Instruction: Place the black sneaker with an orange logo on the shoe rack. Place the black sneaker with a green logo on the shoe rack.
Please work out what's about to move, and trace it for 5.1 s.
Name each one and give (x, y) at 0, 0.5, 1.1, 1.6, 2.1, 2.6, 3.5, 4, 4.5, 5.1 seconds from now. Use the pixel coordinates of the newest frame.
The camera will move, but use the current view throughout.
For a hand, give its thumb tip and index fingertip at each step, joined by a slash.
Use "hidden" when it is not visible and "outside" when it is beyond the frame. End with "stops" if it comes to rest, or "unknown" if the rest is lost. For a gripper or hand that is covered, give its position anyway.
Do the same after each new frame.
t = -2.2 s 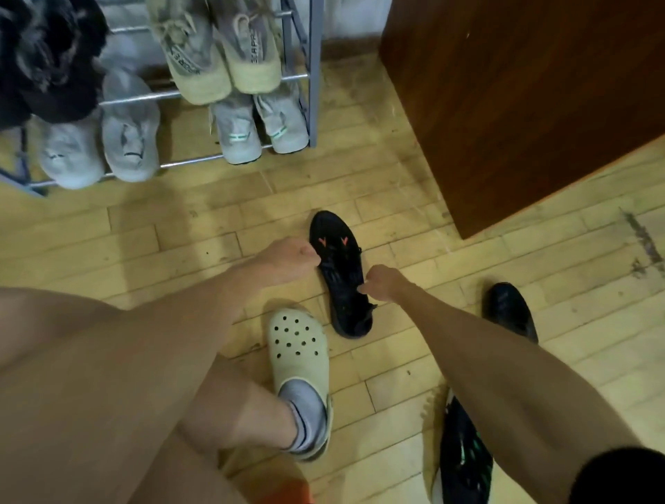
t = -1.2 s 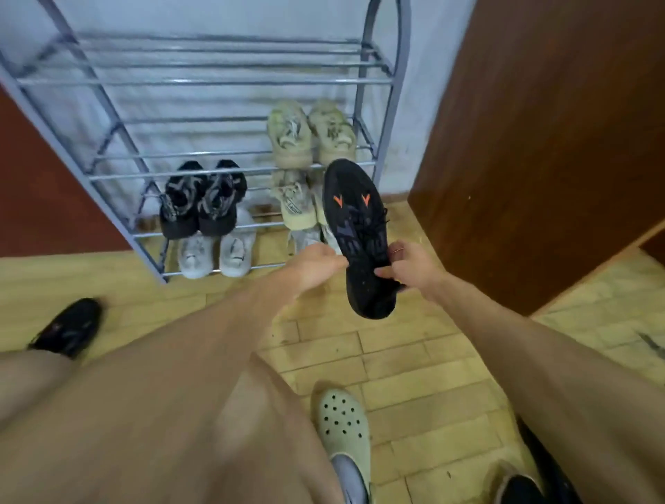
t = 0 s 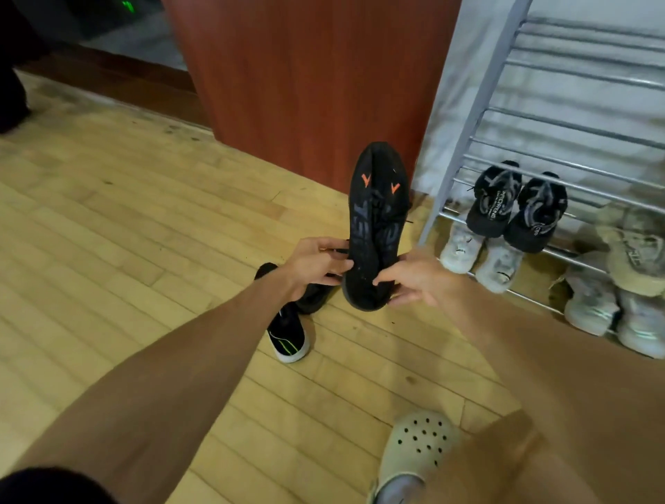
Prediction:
black sneaker with orange logo: (376, 227) (364, 263) (402, 292) (417, 271) (535, 246) (629, 177) (620, 152) (627, 160) stops
black sneaker with orange logo: (316, 294) (323, 278) (341, 288) (360, 279) (441, 233) (545, 172) (558, 139) (554, 144) stops
left hand: (351, 265)/(352, 250) (313, 287)/(302, 280) (335, 314)/(316, 311) (357, 307)/(349, 308) (428, 267)/(418, 265) (548, 191)/(521, 191) (561, 151)/(532, 147) (384, 272)/(362, 256) (292, 345)/(277, 340) (309, 348)/(302, 350)
right hand: (373, 286)/(381, 273) (385, 299)/(388, 286) (421, 325)/(420, 316) (437, 298)/(442, 294) (574, 290)/(571, 284) (661, 209)/(657, 207) (652, 165)/(650, 162) (449, 289)/(442, 264) (385, 340)/(381, 316) (411, 360)/(399, 344)

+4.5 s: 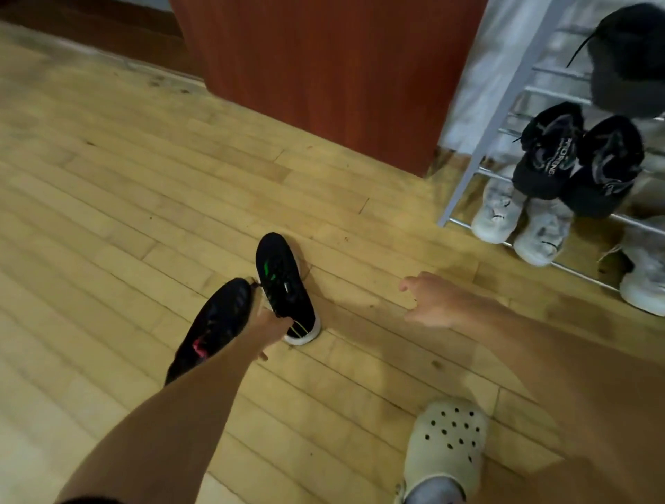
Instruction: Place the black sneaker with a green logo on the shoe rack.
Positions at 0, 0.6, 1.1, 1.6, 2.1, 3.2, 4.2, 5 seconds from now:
black sneaker with green logo: (286, 288) (291, 289) (411, 244) outside outside outside outside outside
left hand: (293, 319)/(276, 313) (314, 321)/(305, 323) (401, 285)/(401, 285) outside outside outside outside outside
right hand: (405, 315)/(399, 286) (435, 337)/(420, 318) (522, 319)/(515, 294) outside outside outside outside unknown

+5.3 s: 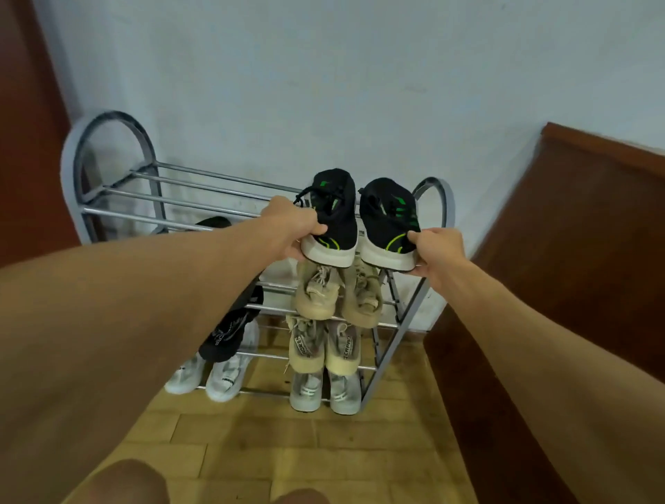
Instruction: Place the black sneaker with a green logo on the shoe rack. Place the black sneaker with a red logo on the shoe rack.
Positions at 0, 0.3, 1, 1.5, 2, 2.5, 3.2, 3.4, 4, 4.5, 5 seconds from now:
left hand: (326, 234)/(315, 227) (333, 212)/(314, 218) (165, 299)/(172, 299) outside outside outside outside outside (329, 492)/(321, 473) outside outside
right hand: (405, 236)/(405, 236) (404, 231)/(398, 232) (275, 304)/(276, 302) outside outside outside outside outside outside/(351, 476) outside outside

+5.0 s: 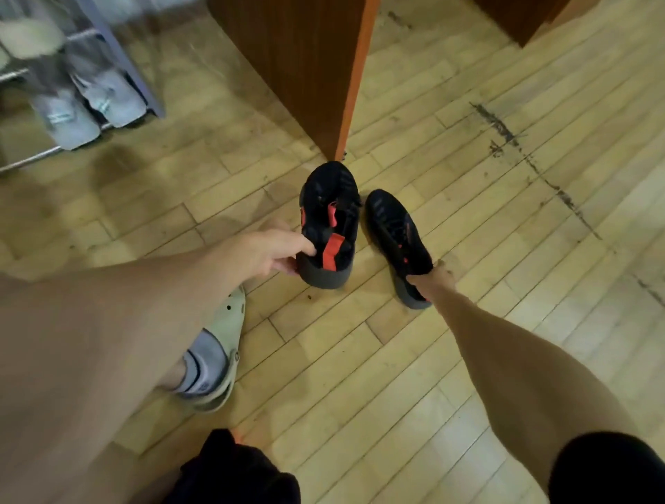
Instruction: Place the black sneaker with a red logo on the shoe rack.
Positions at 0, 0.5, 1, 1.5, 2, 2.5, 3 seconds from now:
black sneaker with red logo: (328, 223) (277, 214) (175, 152) hidden hidden hidden hidden
black sneaker with red logo: (400, 247) (385, 257) (304, 219) outside hidden hidden hidden
left hand: (315, 255)/(312, 248) (268, 242)/(269, 234) (171, 189)/(177, 175) outside unknown
right hand: (406, 277)/(436, 270) (385, 301)/(394, 292) (321, 257)/(328, 257) outside unknown

